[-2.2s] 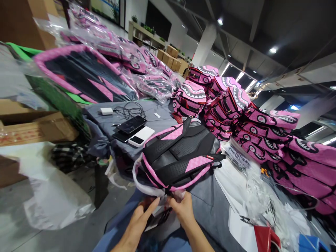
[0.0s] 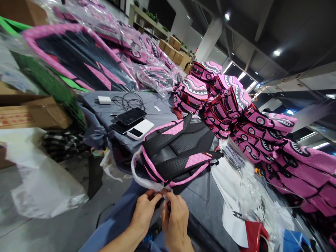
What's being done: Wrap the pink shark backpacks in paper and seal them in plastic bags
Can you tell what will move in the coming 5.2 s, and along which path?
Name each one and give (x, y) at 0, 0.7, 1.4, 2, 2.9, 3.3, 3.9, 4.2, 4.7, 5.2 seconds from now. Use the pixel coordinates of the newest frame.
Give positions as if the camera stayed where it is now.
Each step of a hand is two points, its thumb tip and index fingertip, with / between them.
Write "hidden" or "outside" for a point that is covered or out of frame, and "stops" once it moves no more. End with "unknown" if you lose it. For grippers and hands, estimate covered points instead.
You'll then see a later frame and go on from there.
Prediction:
left hand: (168, 192)/(163, 192) (167, 194)/(162, 192) (170, 199)/(167, 193) (169, 196)/(167, 195) unknown
right hand: (169, 201)/(166, 194) (158, 199)/(160, 195) (171, 190)/(166, 194) (188, 200)/(187, 198) outside (191, 217)/(188, 224) (168, 191)/(170, 193) (172, 193)/(167, 195) (172, 190)/(169, 199) (162, 196)/(162, 193)

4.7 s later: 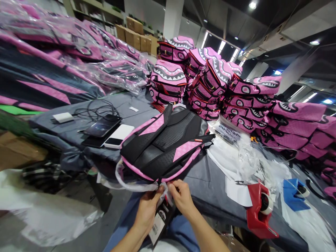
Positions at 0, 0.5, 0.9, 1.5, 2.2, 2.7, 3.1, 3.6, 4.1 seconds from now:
pink and black shark backpack: (164, 146) (168, 145) (166, 145) (181, 150) (180, 144) (173, 143) (181, 145) (184, 142) (186, 138)
left hand: (164, 186)/(163, 184) (142, 206)/(145, 197) (145, 194)/(148, 189) (160, 130)/(157, 130) (153, 115)/(151, 121) (141, 109)/(142, 117) unknown
right hand: (168, 183)/(168, 191) (159, 192)/(159, 189) (147, 190)/(148, 188) unknown

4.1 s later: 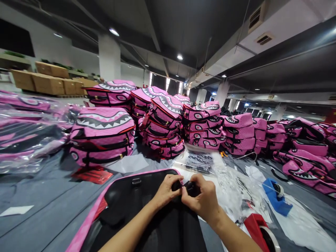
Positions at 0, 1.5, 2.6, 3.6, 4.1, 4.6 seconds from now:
pink and black shark backpack: (142, 224) (142, 224) (136, 247) (127, 233) (122, 244) outside
left hand: (181, 189)/(182, 178) (135, 182)/(127, 175) (144, 196)/(136, 190) (147, 214)/(145, 197) (141, 200)/(143, 190) outside
right hand: (185, 189)/(189, 187) (154, 185)/(158, 175) (148, 193)/(149, 186) (114, 196)/(115, 185) (108, 231)/(105, 216) outside/(112, 248)

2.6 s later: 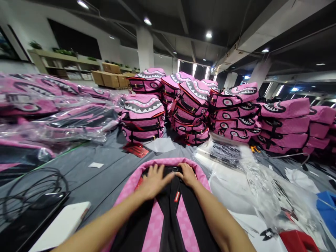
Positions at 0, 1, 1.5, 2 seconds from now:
pink and black shark backpack: (165, 213) (159, 200) (155, 208) (148, 224)
left hand: (172, 175)/(166, 167) (174, 190)/(173, 175) (170, 177)/(171, 169) outside
right hand: (175, 172)/(176, 166) (150, 168)/(150, 160) (145, 196)/(143, 183) (152, 222)/(148, 208)

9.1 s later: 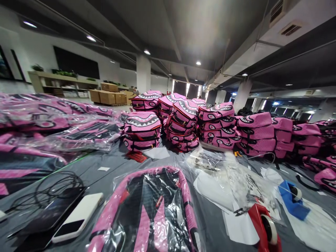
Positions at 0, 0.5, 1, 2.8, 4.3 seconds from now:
pink and black shark backpack: (150, 217) (154, 208) (154, 186) stops
clear plastic bag: (150, 217) (152, 216) (148, 206) (152, 207) (162, 203)
right hand: (244, 227)/(236, 196) (203, 214)/(203, 213) (190, 239)/(191, 240) outside (225, 219)/(223, 221)

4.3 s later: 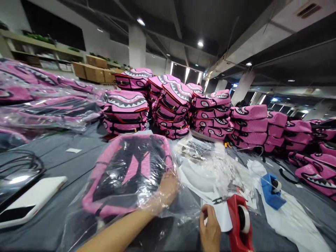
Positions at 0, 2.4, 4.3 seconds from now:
pink and black shark backpack: (133, 173) (140, 178) (136, 178)
clear plastic bag: (134, 193) (131, 210) (126, 196)
left hand: (178, 188)/(179, 177) outside outside/(31, 247)
right hand: (201, 211)/(199, 213) (188, 215)/(192, 226) (189, 198)/(188, 200)

